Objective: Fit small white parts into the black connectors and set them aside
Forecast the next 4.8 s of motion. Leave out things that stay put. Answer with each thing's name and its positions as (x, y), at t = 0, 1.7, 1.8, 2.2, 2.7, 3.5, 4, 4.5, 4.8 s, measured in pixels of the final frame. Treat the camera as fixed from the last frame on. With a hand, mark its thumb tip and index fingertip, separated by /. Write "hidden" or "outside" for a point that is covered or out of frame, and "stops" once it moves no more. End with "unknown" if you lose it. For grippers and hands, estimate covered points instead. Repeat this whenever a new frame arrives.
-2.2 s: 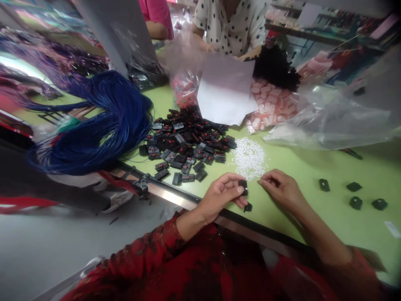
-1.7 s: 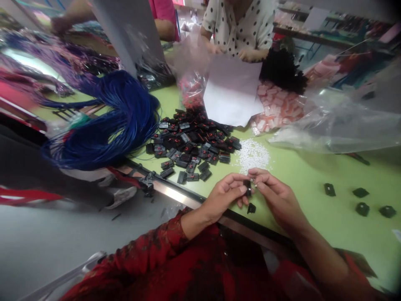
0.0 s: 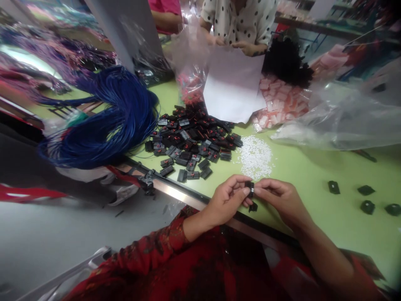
black plastic connector: (249, 189) hidden (338, 192) stops
black plastic connector: hidden hidden hidden (227, 158) (250, 188) (246, 186) (250, 189) stops
left hand: (252, 189)/(252, 182) (227, 162)/(230, 154) (226, 160)/(227, 155) (230, 160)/(232, 159) (254, 190)/(249, 181) (249, 186)/(249, 178) (251, 190)/(251, 182) stops

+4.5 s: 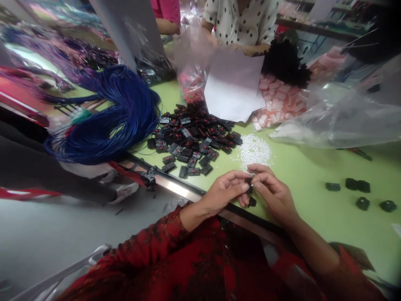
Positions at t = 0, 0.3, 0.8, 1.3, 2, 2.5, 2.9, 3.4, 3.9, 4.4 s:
black plastic connector: (249, 186) (248, 186) (246, 188) (206, 188) (231, 186) (235, 186) (238, 186) (238, 184) (237, 185) (241, 186)
left hand: (251, 186)/(251, 180) (251, 186)/(251, 180) (251, 192)/(249, 183) (216, 186)/(217, 179) (237, 186)/(237, 177) (241, 189)/(239, 178) (244, 190)/(241, 179) (243, 188)/(239, 178) (243, 189)/(240, 178) (245, 191)/(243, 179)
right hand: (255, 182)/(253, 187) (255, 183)/(253, 188) (251, 188)/(252, 182) (220, 169)/(217, 170) (242, 181)/(241, 185) (243, 182)/(243, 184) (246, 182)/(247, 181) (250, 183)/(247, 188) (247, 185)/(245, 188) (247, 185)/(247, 189)

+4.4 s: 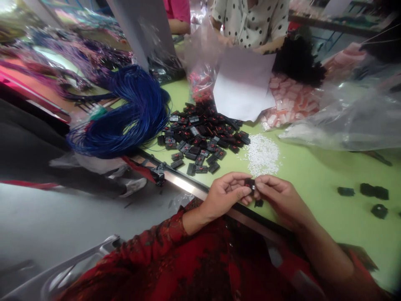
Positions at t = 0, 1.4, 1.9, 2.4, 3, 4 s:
black plastic connector: (250, 185) (249, 185) (251, 187) (305, 194) (371, 203) (371, 203)
left hand: (252, 190)/(250, 179) (253, 191)/(251, 179) (256, 195)/(253, 182) (216, 170)/(216, 165) (251, 184)/(249, 185) (256, 188)/(255, 180)

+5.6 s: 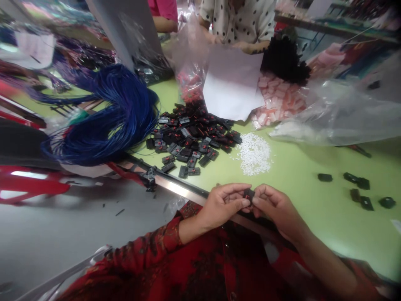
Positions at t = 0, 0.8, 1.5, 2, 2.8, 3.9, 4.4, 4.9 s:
black plastic connector: (249, 196) (248, 186) (249, 188) (248, 186) (248, 187) (325, 181) stops
black plastic connector: hidden hidden hidden hidden hidden hidden (205, 171) (242, 182)
left hand: (253, 204)/(252, 189) (249, 189)/(248, 178) (251, 192)/(249, 180) (250, 192)/(249, 179) (252, 193)/(251, 179) (193, 169)/(174, 138) (207, 171)/(207, 160) (236, 186)/(243, 180)
right hand: (251, 199)/(256, 203) (264, 172)/(266, 176) (255, 184)/(252, 189) (253, 183)/(252, 183) (252, 188)/(256, 190) (311, 180)/(319, 171) (279, 181)/(281, 175) (243, 189)/(243, 181)

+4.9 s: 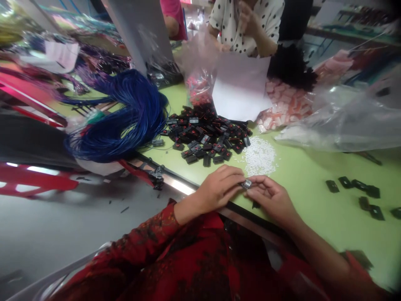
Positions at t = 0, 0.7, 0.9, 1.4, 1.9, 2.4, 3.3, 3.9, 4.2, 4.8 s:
black plastic connector: (247, 184) (252, 185) (249, 184) (251, 188) (250, 190) (247, 182) (253, 182) (255, 182) stops
left hand: (241, 187)/(249, 181) (253, 187)/(249, 180) (251, 186)/(248, 177) (254, 195)/(254, 182) (253, 194)/(253, 184) (252, 184)/(250, 176) (256, 183)/(256, 174) (257, 184)/(257, 174) (260, 186)/(258, 177) (260, 188)/(258, 178)
right hand: (248, 191)/(248, 183) (254, 193)/(254, 190) (250, 191)/(251, 191) (252, 196)/(255, 198) (249, 197)/(254, 201) (273, 181)/(274, 182) (272, 177)/(273, 182) (269, 179)/(267, 184) (265, 181)/(262, 186) (263, 183)/(261, 188)

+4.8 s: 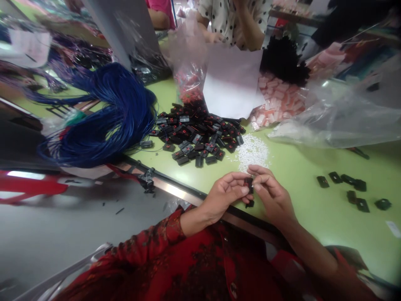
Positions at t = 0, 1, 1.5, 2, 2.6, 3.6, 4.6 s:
left hand: (252, 189)/(251, 179) (254, 197)/(251, 184) (249, 186)/(247, 176) (249, 185)/(247, 177) (253, 190)/(251, 179) (255, 194)/(252, 181) (213, 162)/(217, 158)
right hand: (255, 184)/(254, 188) (256, 190)/(257, 193) (255, 176)/(258, 178) (258, 178)/(259, 182) (258, 182)/(254, 187) (256, 190)/(254, 189) unknown

